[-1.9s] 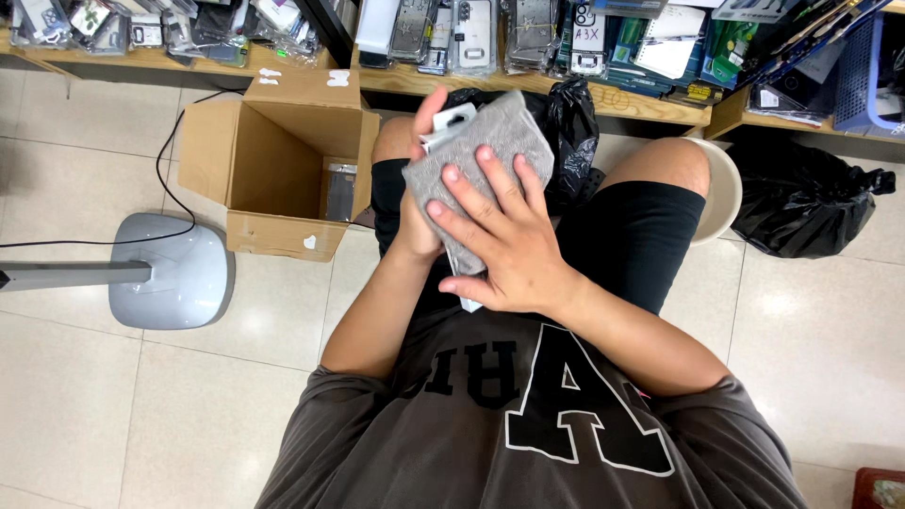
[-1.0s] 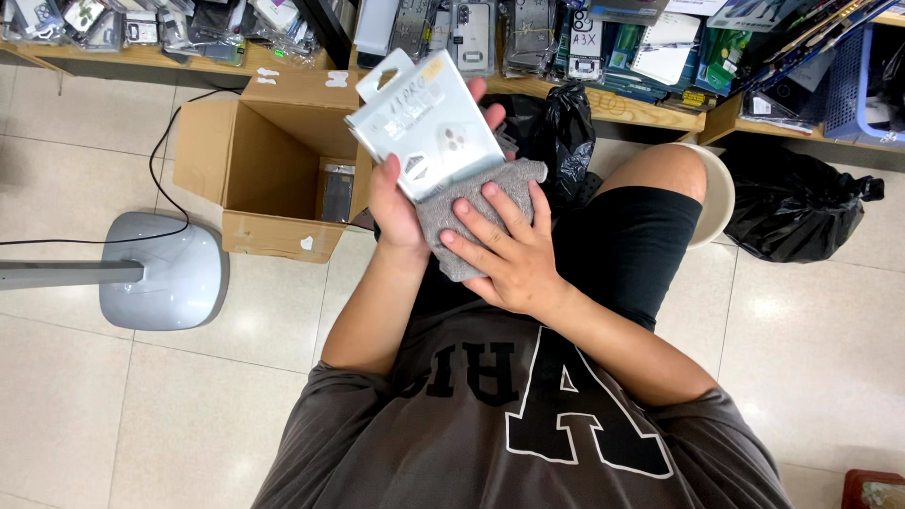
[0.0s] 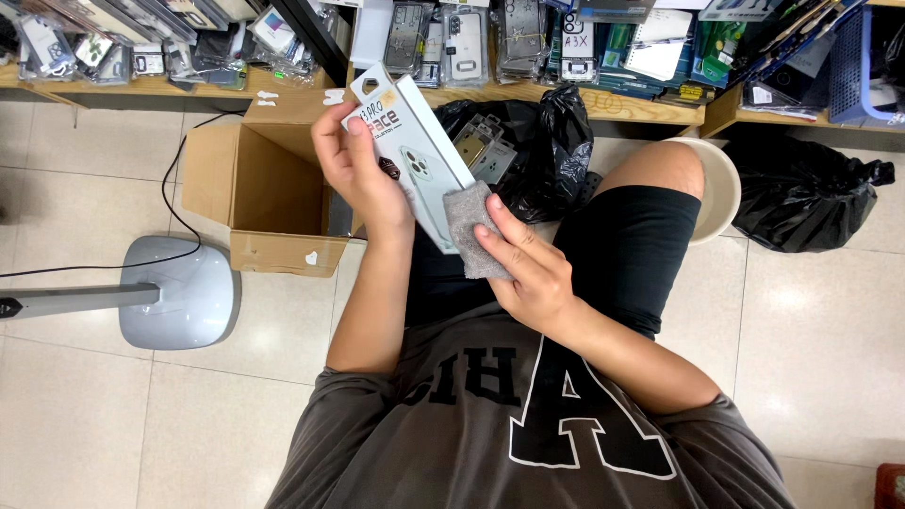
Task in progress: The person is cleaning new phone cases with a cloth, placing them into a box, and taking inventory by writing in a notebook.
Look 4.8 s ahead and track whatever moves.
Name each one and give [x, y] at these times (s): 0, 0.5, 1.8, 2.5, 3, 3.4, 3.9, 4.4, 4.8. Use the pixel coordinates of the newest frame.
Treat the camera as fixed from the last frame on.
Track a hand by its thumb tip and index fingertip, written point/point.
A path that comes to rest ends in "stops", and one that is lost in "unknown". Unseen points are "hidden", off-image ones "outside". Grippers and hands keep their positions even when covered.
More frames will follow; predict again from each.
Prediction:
white Space phone case package: [417, 158] [411, 171] [427, 159] [436, 182] [415, 145] [404, 155] [401, 149] [288, 174] [327, 187]
gray cleaning cloth: [477, 229] [487, 257] [530, 258] [518, 216] [514, 200] [517, 198] [503, 217] [574, 163] [566, 167]
left hand: [355, 124]/[350, 111] [359, 152]/[411, 84] [366, 125]/[392, 53] [377, 145]/[385, 77] [342, 123]/[329, 98] [322, 154]/[293, 119] [425, 178]/[355, 119] [280, 138]/[236, 139] [339, 190]/[311, 172]
right hand: [484, 251]/[475, 231] [515, 267]/[488, 241] [550, 263]/[529, 238] [516, 236]/[506, 204] [516, 228]/[499, 205] [528, 198]/[507, 205] [524, 187]/[505, 182] [600, 120]/[571, 112] [583, 123]/[565, 124]

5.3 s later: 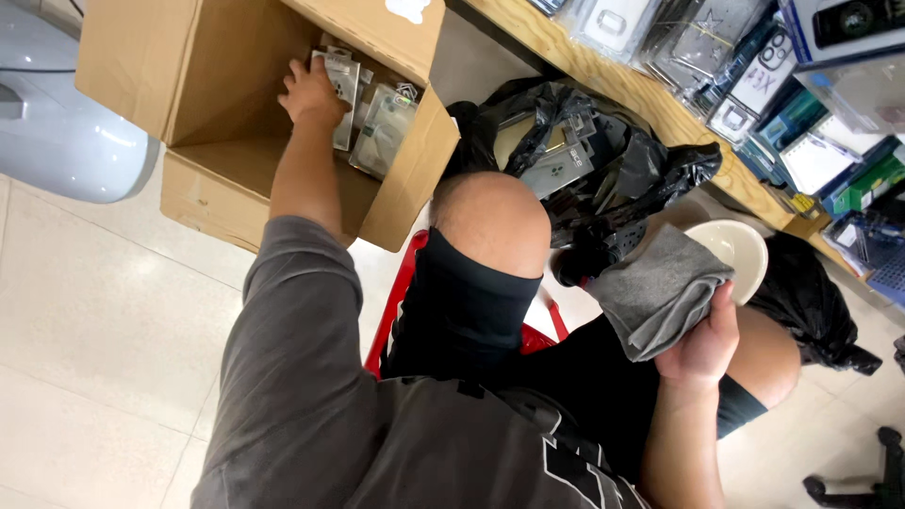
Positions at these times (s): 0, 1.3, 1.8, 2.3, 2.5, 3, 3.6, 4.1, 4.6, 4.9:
white Space phone case package: [339, 99] [357, 120] stops
gray cleaning cloth: [660, 290] [630, 422] [846, 287] [765, 125] [759, 102] [764, 111] stops
white spiral notebook: [827, 158] [827, 158] [827, 158] [827, 158] [827, 158] [856, 153] [848, 190] [870, 309] [859, 319] [883, 352]
gray ballpoint pen: [842, 158] [842, 158] [842, 158] [842, 158] [842, 158] hidden hidden outside outside outside
open black plastic bag of phone cases: [573, 158] [580, 173] [607, 197] [651, 211] [646, 201] [656, 198] [774, 299] stops
left hand: [349, 109]/[317, 60] [586, 174]/[570, 167] [640, 219]/[636, 221] [664, 301]/[642, 266] [663, 302]/[650, 268] [652, 308]/[657, 276] [838, 262]/[754, 205] [822, 310]/outside [834, 332]/outside [868, 373]/outside
right hand: [727, 284]/[697, 251] [662, 387]/[638, 368] [887, 233]/[830, 213] [771, 132]/[771, 122] [763, 133]/[754, 125] [790, 176]/[823, 127] [826, 255]/[851, 217] outside outside outside

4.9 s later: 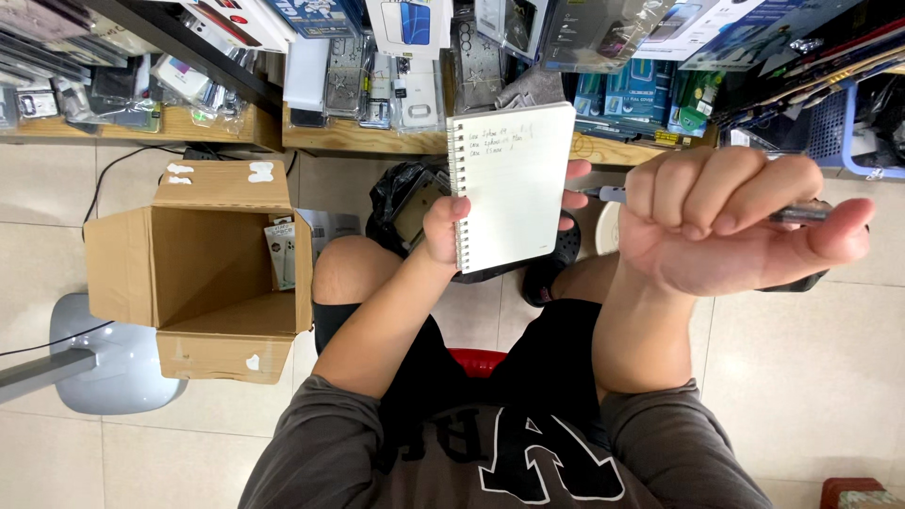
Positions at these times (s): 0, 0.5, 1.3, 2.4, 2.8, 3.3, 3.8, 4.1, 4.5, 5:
white spiral notebook: [511, 188] [522, 186] [475, 181] [483, 188] [479, 187] [480, 188] [482, 188] [483, 188] [483, 187] [472, 184]
gray ballpoint pen: [700, 204] [602, 174] [498, 188] [506, 207] [499, 211] [499, 210] [502, 210] [506, 211] [509, 208] [505, 202]
left hand: [472, 203]/[558, 141] [485, 209]/[533, 173] [439, 193]/[480, 166] [424, 172]/[491, 161] [421, 171]/[491, 161] [422, 170]/[488, 155] [425, 171]/[489, 153] [424, 172]/[488, 155] [424, 171]/[488, 146] [412, 160]/[477, 132]
right hand: [858, 214]/[737, 225] [745, 156]/[590, 130] [463, 187]/[482, 162] [457, 178]/[473, 181] [451, 174]/[465, 186] [450, 169]/[464, 186] [453, 168]/[467, 185] [457, 168]/[472, 188] [459, 163]/[476, 187] [456, 156]/[472, 177]

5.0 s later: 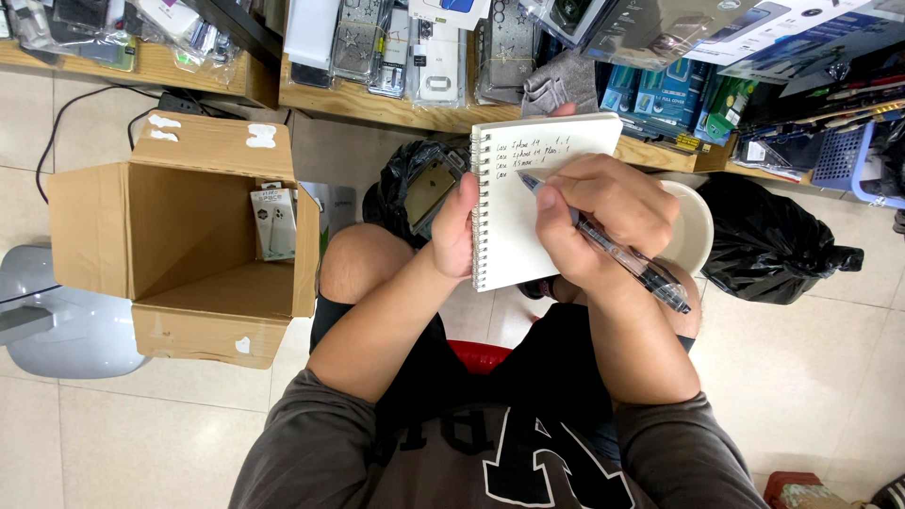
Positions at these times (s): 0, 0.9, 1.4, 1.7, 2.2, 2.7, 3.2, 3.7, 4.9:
gray ballpoint pen: [604, 242] [608, 242] [616, 240] [612, 241] [621, 240] [622, 240] [626, 236] [628, 237] [637, 228]
left hand: [472, 165]/[551, 142] [472, 166]/[550, 139] [471, 165]/[553, 142] [467, 164]/[553, 139] [472, 164]/[557, 139] [470, 164]/[550, 138] [465, 171]/[541, 139] [467, 172]/[535, 141] [465, 150]/[543, 111]
right hand: [541, 176]/[551, 199] [546, 177]/[553, 200] [549, 175]/[557, 198] [546, 175]/[553, 201] [551, 174]/[560, 203] [554, 171]/[565, 203] [555, 168]/[565, 198] [558, 167]/[569, 199] [562, 162]/[575, 191]

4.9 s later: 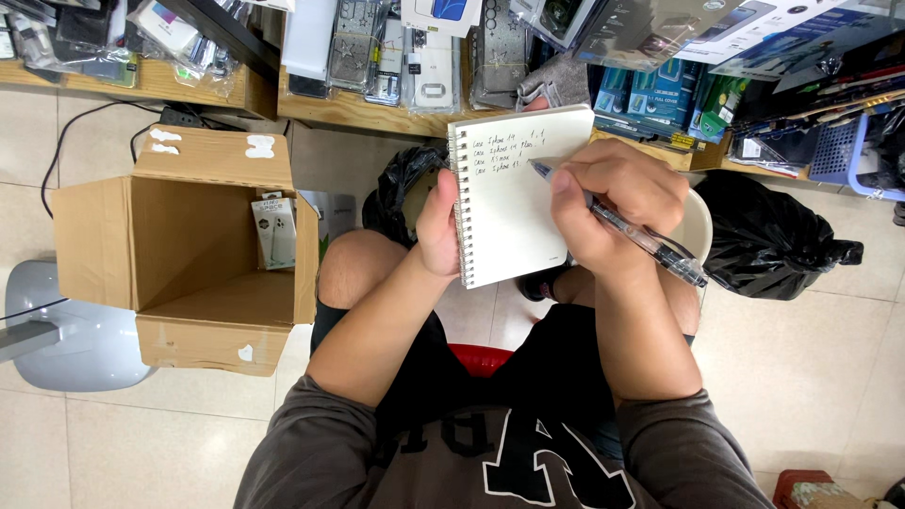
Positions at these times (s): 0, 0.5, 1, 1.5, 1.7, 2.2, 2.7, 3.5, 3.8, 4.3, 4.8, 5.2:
white spiral notebook: [519, 195] [520, 193] [518, 186] [518, 173] [508, 165] [502, 143] [688, 134] [644, 102] [655, 104] stops
gray ballpoint pen: [618, 223] [625, 222] [584, 228] [592, 190] [601, 160] [570, 166] [746, 148] [654, 100] [663, 107] stops
open black plastic bag of phone cases: [407, 198] [407, 198] [407, 198] [407, 198] [407, 198] [407, 198] [407, 198] [407, 198] [407, 198] [487, 215] [497, 199] [485, 195]
left hand: [455, 154]/[529, 113] [453, 163]/[523, 126] [452, 143]/[526, 112] [471, 140]/[541, 101] [453, 135]/[545, 106] [463, 122]/[491, 93] [553, 237]/[563, 195] [565, 326]/[554, 308] [543, 261]/[533, 257] [433, 168]/[426, 170] [432, 184]/[431, 179] [403, 195]/[425, 178]
right hand: [550, 163]/[565, 191] [557, 162]/[569, 189] [525, 183]/[536, 187] [563, 156]/[564, 167] [575, 136]/[582, 143] [526, 143]/[518, 142] [712, 133]/[710, 138] [665, 110]/[681, 68] [534, 164]/[535, 172] [585, 197]/[569, 170] [580, 214]/[577, 170] [555, 255]/[549, 217]

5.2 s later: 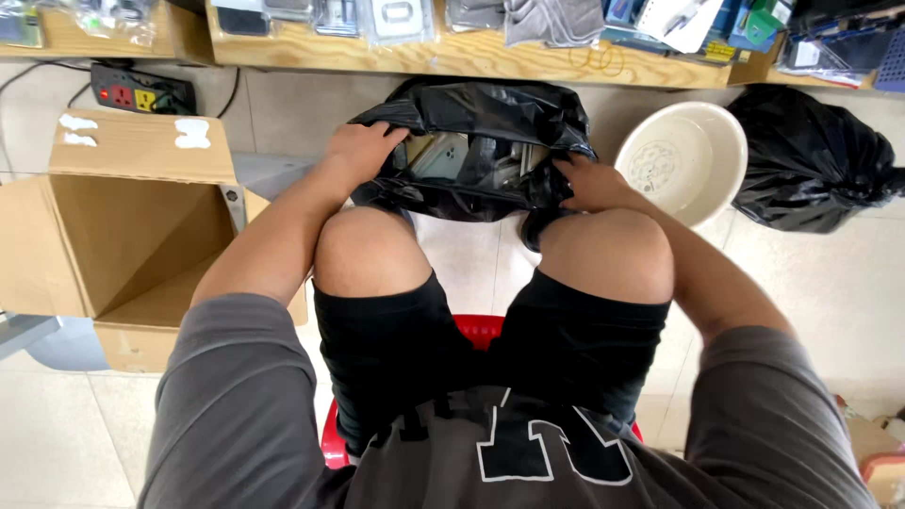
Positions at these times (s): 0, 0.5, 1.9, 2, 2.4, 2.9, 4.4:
open black plastic bag of phone cases: [474, 148] [474, 195] stops
gold phone case in clear package: [420, 150] hidden [464, 242] [481, 235] [508, 185] [521, 191] [506, 173]
left hand: [379, 154]/[403, 130] [469, 139]/[464, 98] [363, 190]/[520, 127] [375, 190]/[532, 123] [409, 203]/[535, 116] [420, 211]/[537, 123] [451, 102]/[499, 102]
right hand: [561, 207]/[553, 161] [493, 140]/[482, 117] [610, 163]/[588, 155] [604, 120]/[580, 135] [591, 154]/[576, 106] [597, 175]/[579, 128] [524, 243]/[540, 181]

